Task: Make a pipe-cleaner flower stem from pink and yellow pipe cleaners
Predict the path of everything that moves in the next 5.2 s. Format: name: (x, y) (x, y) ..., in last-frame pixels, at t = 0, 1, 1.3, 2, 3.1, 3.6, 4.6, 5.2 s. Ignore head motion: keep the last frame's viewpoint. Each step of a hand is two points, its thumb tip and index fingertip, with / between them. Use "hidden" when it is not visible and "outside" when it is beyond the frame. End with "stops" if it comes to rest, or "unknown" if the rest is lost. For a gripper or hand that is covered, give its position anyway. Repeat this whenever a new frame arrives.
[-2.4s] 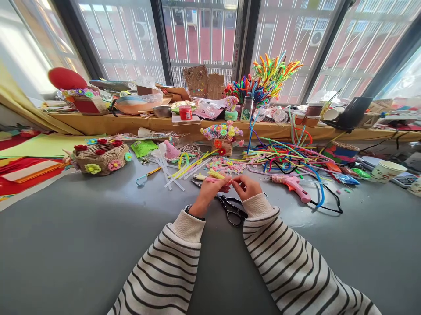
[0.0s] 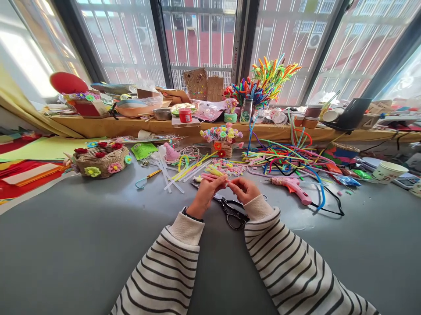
pink and yellow pipe cleaner bunch: (218, 176) (221, 173) (222, 172) (222, 174) (219, 175) (221, 174) (232, 176) (239, 174)
left hand: (226, 178)/(226, 180) (225, 176)/(224, 177) (227, 175)/(225, 176) (226, 177)/(225, 178) (225, 177)/(224, 178) (225, 177)/(225, 178) (235, 189)/(235, 184) (233, 187)/(237, 182)

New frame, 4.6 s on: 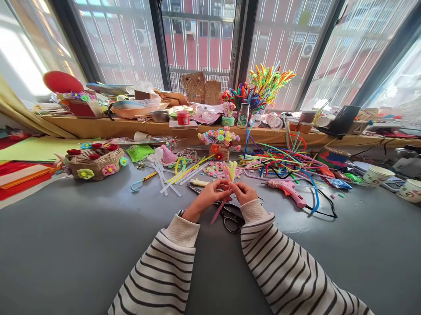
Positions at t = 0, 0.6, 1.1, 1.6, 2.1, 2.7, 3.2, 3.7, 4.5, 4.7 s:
pink and yellow pipe cleaner bunch: (230, 179) (236, 176) (236, 176) (236, 177) (239, 179) (242, 179) (240, 181) stops
left hand: (233, 192)/(232, 186) (231, 190)/(235, 185) (229, 188)/(234, 186) (229, 188)/(234, 187) (228, 188)/(234, 184) (233, 192)/(232, 186) (232, 191)/(232, 189) (231, 191)/(230, 190) (229, 185)/(226, 191) (229, 185)/(224, 191)
right hand: (231, 184)/(228, 189) (231, 184)/(231, 190) (231, 185)/(232, 189) (232, 184)/(231, 189) (236, 179)/(237, 190) (236, 182)/(237, 186) (235, 182)/(238, 188) (233, 181)/(236, 189) (231, 181)/(231, 187) (231, 182)/(230, 189)

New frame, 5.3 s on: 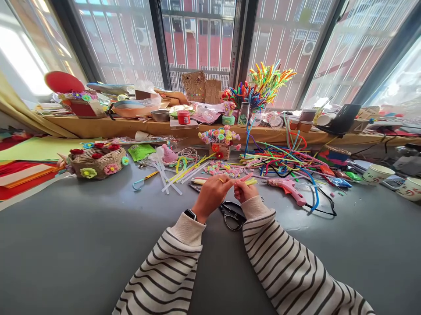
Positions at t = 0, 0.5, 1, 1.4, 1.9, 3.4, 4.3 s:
left hand: (230, 187)/(235, 183) (229, 186)/(233, 183) (230, 185)/(232, 184) (229, 182)/(229, 174) (232, 184)/(234, 182) (233, 183)/(230, 190) (231, 187)/(237, 181)
right hand: (235, 180)/(237, 185) (235, 181)/(237, 184) (236, 180)/(237, 184) (236, 178)/(237, 182) (236, 178)/(235, 182) (237, 178)/(236, 188) (242, 175)/(239, 188)

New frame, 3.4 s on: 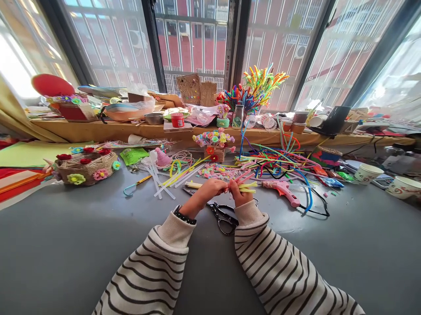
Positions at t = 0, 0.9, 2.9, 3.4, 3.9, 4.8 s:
pink and yellow pipe cleaner bunch: (241, 185) (244, 184) (240, 187) (235, 182) (222, 179) (219, 180)
left hand: (228, 186)/(224, 194) (225, 190)/(232, 184) (230, 187)/(230, 185) (225, 181)/(225, 182) (221, 180)/(221, 181) (220, 180)/(220, 183)
right hand: (231, 181)/(231, 191) (236, 178)/(234, 191) (234, 180)/(234, 190) (234, 179)/(234, 184) (228, 187)/(228, 172) (226, 185)/(222, 189)

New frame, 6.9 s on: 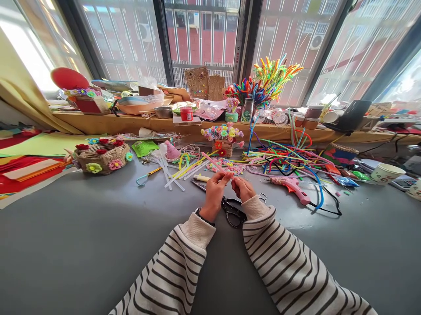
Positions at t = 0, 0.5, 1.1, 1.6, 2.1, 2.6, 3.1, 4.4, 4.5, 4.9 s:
pink and yellow pipe cleaner bunch: (226, 173) (226, 174) (228, 174) (228, 175) (229, 176) (227, 176) (224, 178) (241, 180) stops
left hand: (232, 175)/(230, 178) (232, 177)/(231, 179) (232, 176)/(232, 180) (233, 178)/(233, 180) (234, 179)/(234, 182) (227, 174)/(231, 173) (221, 171)/(223, 171) (240, 186)/(242, 196) (239, 184)/(241, 194) (236, 186)/(238, 190)
right hand: (234, 177)/(235, 188) (234, 181)/(239, 188) (236, 181)/(240, 189) (235, 185)/(243, 190) (233, 185)/(243, 191) (236, 177)/(230, 187) (236, 179)/(232, 190) (244, 174)/(240, 176) (244, 174)/(241, 176) (252, 172)/(251, 173)

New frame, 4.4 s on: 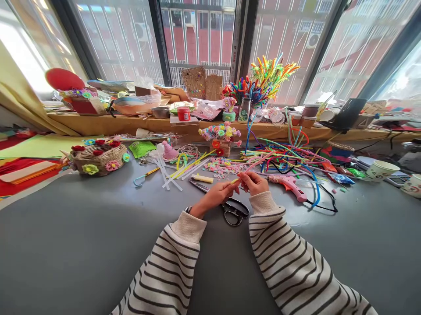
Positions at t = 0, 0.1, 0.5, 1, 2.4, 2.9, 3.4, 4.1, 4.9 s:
pink and yellow pipe cleaner bunch: (238, 179) (238, 179) (238, 179) (238, 178) (238, 177) (223, 164) (210, 155) (205, 154) (197, 167)
black-handled scissors: (229, 207) (229, 207) (229, 207) (229, 207) (229, 207) (229, 207) (225, 205) (239, 200) (237, 201)
left hand: (238, 185)/(240, 194) (237, 183)/(238, 193) (233, 185)/(236, 189) (230, 183)/(235, 177) (234, 185)/(238, 186) (219, 174)/(219, 171) (205, 168)/(203, 164) (197, 166)/(196, 166) (214, 171)/(212, 173)
right hand: (241, 173)/(238, 176) (242, 173)/(239, 175) (249, 171)/(248, 172) (250, 171)/(249, 172) (239, 176)/(238, 177) (235, 183)/(236, 182) (232, 217)/(230, 208) (244, 209)/(237, 212) (244, 212)/(239, 217)

